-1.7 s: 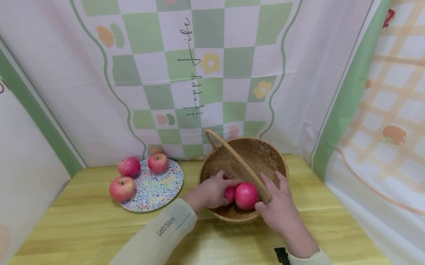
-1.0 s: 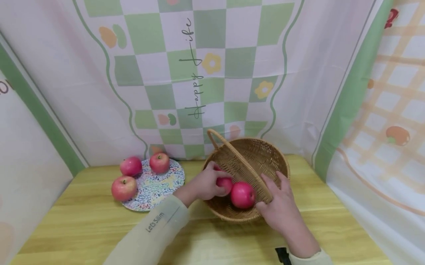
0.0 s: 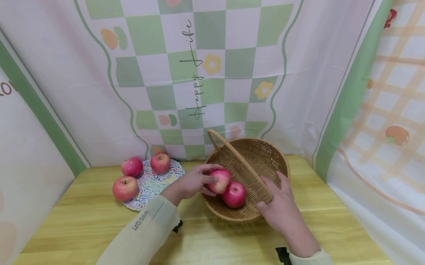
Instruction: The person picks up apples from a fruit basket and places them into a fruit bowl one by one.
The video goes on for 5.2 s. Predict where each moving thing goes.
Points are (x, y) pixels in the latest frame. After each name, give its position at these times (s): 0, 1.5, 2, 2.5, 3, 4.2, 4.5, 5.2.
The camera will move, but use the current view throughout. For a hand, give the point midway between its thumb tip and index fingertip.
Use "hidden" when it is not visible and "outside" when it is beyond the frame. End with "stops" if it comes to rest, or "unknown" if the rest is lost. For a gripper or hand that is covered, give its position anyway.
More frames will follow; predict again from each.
red-yellow apple: (219, 181) (221, 181) (217, 176) (210, 175) (188, 180) (169, 180) (176, 170) (176, 169)
left hand: (230, 174) (236, 175) (229, 167) (218, 165) (195, 169) (175, 173) (175, 172) (182, 167)

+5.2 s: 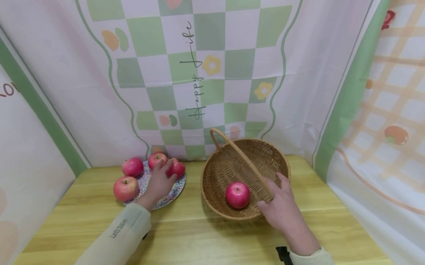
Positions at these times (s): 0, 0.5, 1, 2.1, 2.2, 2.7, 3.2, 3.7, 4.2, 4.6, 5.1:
pink-red apple: (237, 195) (237, 195) (237, 195) (237, 195) (237, 195) (239, 197) (235, 194) (226, 191) (222, 191) (222, 191) (226, 189)
left hand: (182, 167) (181, 171) (179, 173) (245, 191) (252, 194) (254, 195) (251, 195) (242, 188) (239, 191) (238, 191) (239, 186)

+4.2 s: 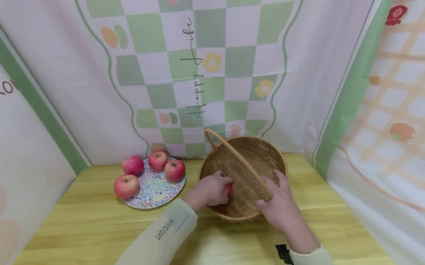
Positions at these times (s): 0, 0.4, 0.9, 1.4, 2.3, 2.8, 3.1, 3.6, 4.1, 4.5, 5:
pink-red apple: (223, 188) (223, 189) (226, 187) (231, 186) (189, 194) (160, 198) (153, 195) (156, 191) stops
left hand: (239, 189) (239, 189) (240, 184) (241, 181) (197, 188) (169, 191) (162, 189) (163, 183) (159, 184) (156, 182) (154, 182)

